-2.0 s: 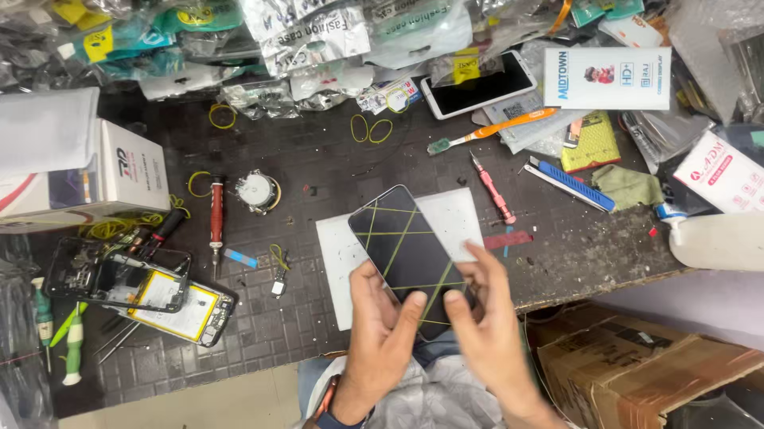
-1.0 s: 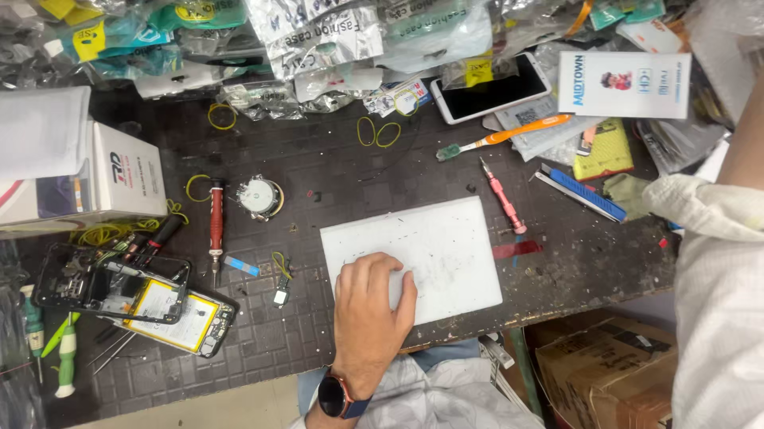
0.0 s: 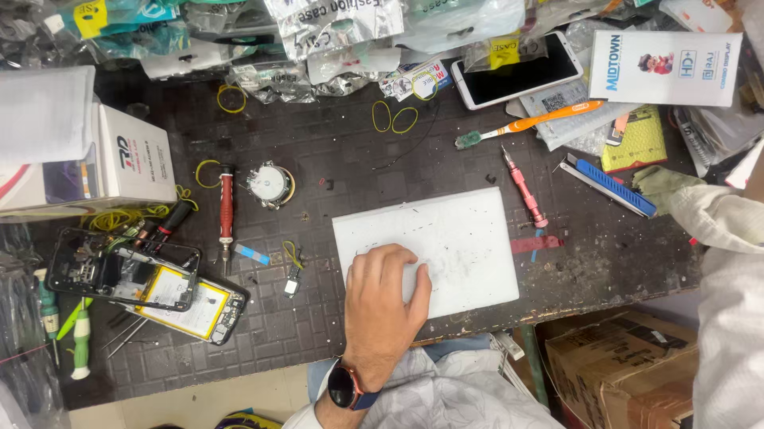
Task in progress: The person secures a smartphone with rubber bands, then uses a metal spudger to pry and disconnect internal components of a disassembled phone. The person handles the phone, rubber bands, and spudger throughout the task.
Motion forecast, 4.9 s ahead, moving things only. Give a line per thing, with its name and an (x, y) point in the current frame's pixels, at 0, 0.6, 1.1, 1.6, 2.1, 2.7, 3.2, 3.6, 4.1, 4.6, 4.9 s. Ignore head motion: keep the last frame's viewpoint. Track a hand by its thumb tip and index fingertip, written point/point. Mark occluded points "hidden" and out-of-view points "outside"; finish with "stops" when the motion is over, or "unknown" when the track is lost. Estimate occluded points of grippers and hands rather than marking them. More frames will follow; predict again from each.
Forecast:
disassembled phone with yellow-edged battery: (177, 300) (177, 300) (177, 300) (177, 300) (177, 300) (177, 300) (177, 300) (164, 292) (167, 288) (171, 299) (160, 309)
black phone back housing: (124, 269) (124, 269) (124, 269) (124, 269) (124, 269) (124, 269) (124, 269) (124, 269) (120, 264) (119, 257) (141, 259)
thin black antenna cable: (423, 143) (423, 143) (423, 143) (423, 143) (408, 160) (419, 198) (428, 230) (422, 236) stops
left hand: (422, 271)/(410, 259) (422, 269)/(411, 257) (420, 272)/(409, 260) (421, 275)/(409, 262) (417, 280)/(404, 266) (400, 277)/(389, 271) (216, 303)/(158, 330) (229, 286)/(145, 324) (223, 275)/(136, 322) (175, 290)/(142, 320) (157, 311)/(127, 327)

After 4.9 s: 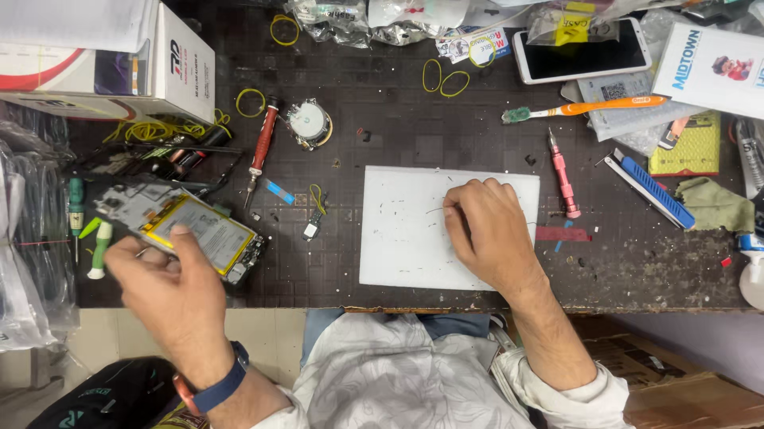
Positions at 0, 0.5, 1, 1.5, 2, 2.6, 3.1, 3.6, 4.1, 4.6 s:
disassembled phone with yellow-edged battery: (181, 229) (149, 243) (246, 230) (430, 237) (428, 242) stops
thin black antenna cable: (449, 207) (451, 206) (480, 201) hidden hidden hidden hidden (508, 307) (481, 317) (475, 320)
left hand: (179, 230)/(148, 240) (147, 244)/(103, 248) (256, 247)/(219, 226) (445, 256)/(442, 229) (449, 260)/(451, 238) (465, 343)/(455, 315) (479, 346)/(475, 310) (461, 315)/(461, 299) (458, 352)/(459, 338) (445, 357)/(466, 319)
right hand: (449, 211)/(451, 208) (453, 210)/(454, 206) (485, 202)/(486, 202) (575, 233)/(574, 230) (561, 238)/(558, 236) (562, 235)/(558, 237) (630, 311)/(603, 304) (574, 310)/(554, 309) (517, 311)/(508, 289) (475, 326)/(489, 321)

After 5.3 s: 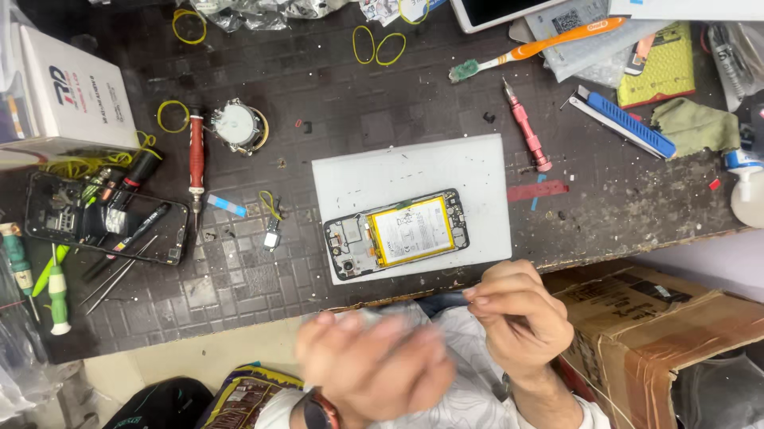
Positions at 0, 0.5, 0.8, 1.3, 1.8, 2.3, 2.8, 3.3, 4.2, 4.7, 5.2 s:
thin black antenna cable: (454, 292) (459, 281) (412, 229) (345, 168) (357, 165) (363, 162) (363, 165) stops
left hand: (434, 338)/(416, 321) (457, 292)/(457, 272) (438, 251)/(445, 237) (426, 203)/(441, 196) (436, 211)/(440, 203) (440, 219)/(442, 210) (437, 222)/(437, 212) (432, 220)/(434, 212) (427, 217)/(442, 205) (420, 213)/(434, 211) (426, 224)/(441, 220)
right hand: (465, 296)/(482, 298) (475, 276)/(493, 278) (491, 259)/(526, 242) (472, 235)/(473, 219) (460, 225)/(468, 219) (462, 222)/(467, 218) (467, 228)/(470, 216) (473, 234)/(468, 221) (483, 232)/(473, 225) (476, 229)/(473, 221) (461, 232)/(469, 225)

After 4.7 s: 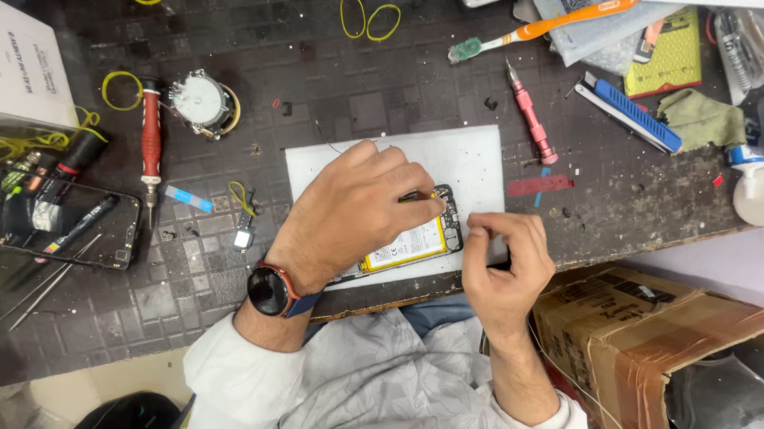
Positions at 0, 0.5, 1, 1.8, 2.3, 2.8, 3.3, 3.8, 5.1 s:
thin black antenna cable: (339, 151) (343, 151) (346, 154) (344, 154) (350, 139) (345, 136) (347, 136) stops
left hand: (418, 210)/(434, 207) (425, 223)/(443, 218) (428, 220)/(445, 218) (437, 221)/(434, 211) (435, 203)/(431, 198) stops
right hand: (478, 228)/(475, 218) (460, 231)/(471, 223) (463, 228)/(473, 224) (472, 229)/(472, 222) (478, 227)/(473, 219) (470, 226)/(468, 219) (466, 229)/(463, 221) (464, 228)/(462, 220) (458, 234)/(450, 220)

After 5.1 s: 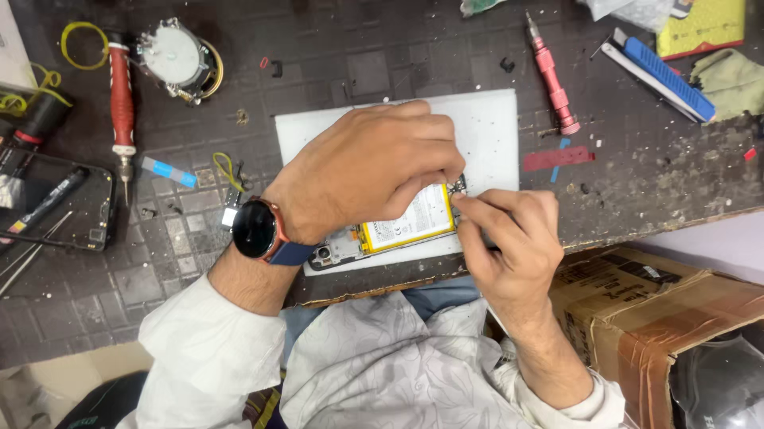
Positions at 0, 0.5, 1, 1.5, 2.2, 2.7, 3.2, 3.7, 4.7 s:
right hand: (469, 215)/(463, 200) (476, 211)/(471, 200) (470, 216)/(462, 200) (467, 213)/(460, 199) (471, 216)/(462, 199) (475, 214)/(464, 200) (475, 216)/(457, 189) (477, 210)/(468, 190) (480, 210)/(473, 187)

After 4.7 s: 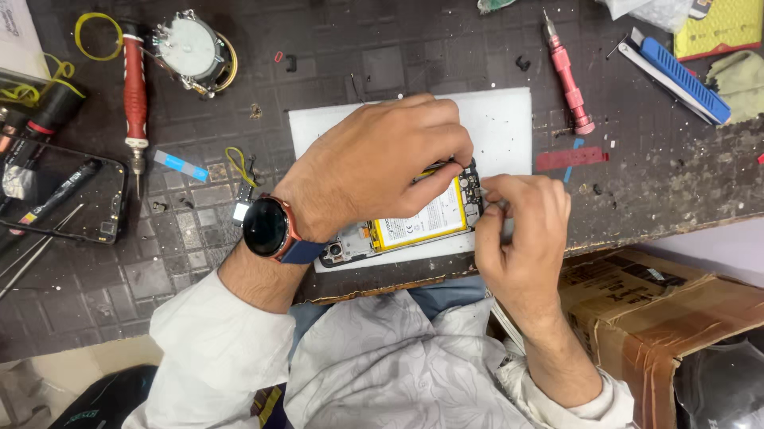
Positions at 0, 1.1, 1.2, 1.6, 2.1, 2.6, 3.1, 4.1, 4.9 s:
left hand: (454, 172)/(449, 162) (453, 164)/(446, 158) (454, 165)/(447, 158) (453, 165)/(446, 159) (453, 166)/(447, 160) (446, 161)/(455, 150) (448, 160)/(453, 152) (443, 161)/(449, 152) (446, 159)/(449, 146)
right hand: (495, 209)/(489, 185) (492, 213)/(475, 181) (491, 216)/(472, 181) (489, 216)/(470, 181) (500, 173)/(500, 148) (475, 173)/(476, 152) (472, 167)/(474, 155) (466, 165)/(475, 158) (467, 163)/(473, 156)

